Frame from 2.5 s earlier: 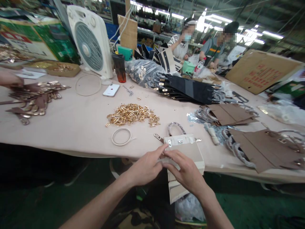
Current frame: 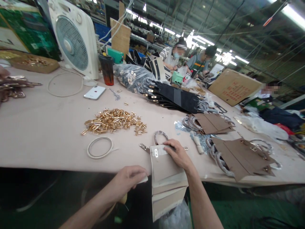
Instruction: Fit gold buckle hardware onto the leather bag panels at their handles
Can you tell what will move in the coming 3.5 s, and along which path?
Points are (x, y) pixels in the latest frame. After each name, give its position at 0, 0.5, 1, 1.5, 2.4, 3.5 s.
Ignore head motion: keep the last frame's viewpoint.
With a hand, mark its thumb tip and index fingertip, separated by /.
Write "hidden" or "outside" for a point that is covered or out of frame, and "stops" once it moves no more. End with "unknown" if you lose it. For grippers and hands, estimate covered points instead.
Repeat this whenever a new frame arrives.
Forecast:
wide white tape strip: (142, 180) (147, 172) (147, 177) (148, 178) (140, 176) (140, 176)
left hand: (149, 173)/(149, 179) (147, 174)/(152, 164) (145, 178)/(151, 163) (146, 177)/(147, 183) (144, 168)/(142, 173) (144, 168)/(142, 173)
right hand: (166, 147)/(164, 144) (168, 144)/(167, 141) (153, 180)/(149, 170) (152, 178)/(151, 181) (160, 153)/(159, 156) (157, 148)/(157, 146)

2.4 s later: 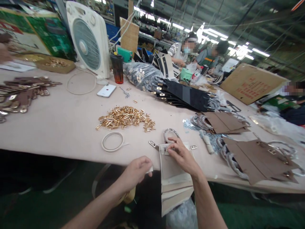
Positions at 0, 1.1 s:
right hand: (169, 149)/(168, 152) (165, 144)/(165, 143)

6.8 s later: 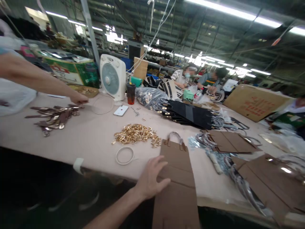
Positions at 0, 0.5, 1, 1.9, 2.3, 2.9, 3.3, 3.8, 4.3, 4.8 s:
gold buckle piece: hidden hidden hidden hidden hidden hidden (156, 143) (169, 153) (170, 155) (169, 156)
left hand: (168, 181)/(168, 164) (168, 207)/(169, 189) (162, 192)/(166, 183) (130, 162)/(135, 156) (134, 160)/(136, 160) (133, 159)/(137, 157) (157, 150)/(157, 140) (167, 155)/(169, 152) (170, 158)/(172, 155) (169, 158)/(171, 156)

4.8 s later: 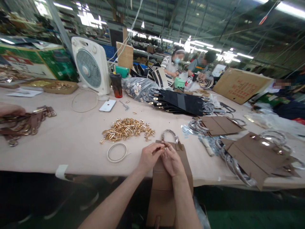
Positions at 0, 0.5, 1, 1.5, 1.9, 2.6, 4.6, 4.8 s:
gold buckle piece: (163, 148) (165, 146) (162, 145) (165, 150) (165, 146) (163, 148) (174, 149) (183, 148)
left hand: (164, 150)/(165, 147) (163, 149)/(164, 142) (162, 148)/(162, 142) (166, 154)/(167, 145) (164, 150)/(166, 146) (163, 150)/(165, 145) (163, 151)/(164, 140) (161, 149)/(157, 136)
right hand: (167, 149)/(167, 144) (169, 148)/(167, 144) (164, 149)/(162, 146) (168, 149)/(167, 146) (167, 149)/(167, 145) (167, 151)/(166, 150) (175, 150)/(175, 146) (186, 150)/(184, 148)

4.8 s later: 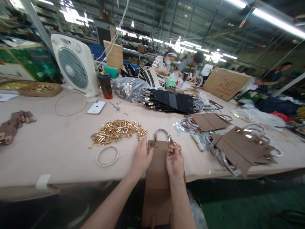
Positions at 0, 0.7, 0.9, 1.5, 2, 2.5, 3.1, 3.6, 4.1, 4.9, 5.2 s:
gold buckle piece: (174, 146) (174, 147) (168, 148) (163, 146) (163, 147) (161, 146) (161, 147) (159, 147) (159, 146) (157, 148) (155, 150)
left hand: (153, 149)/(149, 136) (155, 148)/(157, 147) (153, 148)/(157, 147) (154, 148)/(157, 146) (154, 148)/(157, 147) (155, 148)/(157, 146) (156, 148)/(159, 147) (156, 147)/(158, 146) (156, 147)/(159, 147) (153, 151)/(150, 141) (150, 153)/(146, 143)
right hand: (177, 147)/(175, 146) (177, 148)/(177, 145) (172, 149)/(171, 146) (168, 148)/(166, 145) (165, 151)/(163, 145) (165, 149)/(160, 145) (163, 150)/(159, 144) (162, 150)/(159, 144) (163, 151)/(158, 144) (161, 155)/(157, 147) (157, 147)/(156, 142)

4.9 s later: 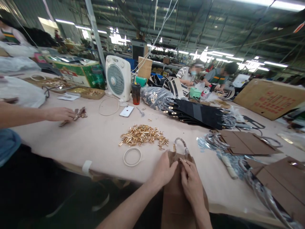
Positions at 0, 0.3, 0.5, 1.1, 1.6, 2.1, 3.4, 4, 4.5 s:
brown leather bag panel with wrapped handles: (180, 192) (179, 192) (180, 190) (182, 188) (182, 190) (181, 189) (181, 200) stops
gold buckle piece: hidden hidden hidden (153, 138) (158, 140) (162, 138) (166, 150) (178, 162) (179, 162)
left hand: (176, 162)/(173, 151) (172, 164)/(169, 152) (172, 163)/(169, 154) (169, 163)/(169, 157) (168, 161)/(169, 157) (169, 159)/(168, 152) (163, 152)/(164, 150) (158, 145)/(158, 144) (163, 148)/(163, 145)
right hand: (184, 169)/(180, 159) (182, 159)/(180, 153) (166, 146)/(163, 143) (154, 140)/(153, 141) (160, 142)/(159, 142) (162, 137)/(163, 138) (167, 152)/(164, 147) (181, 163)/(181, 161) (181, 164)/(181, 162)

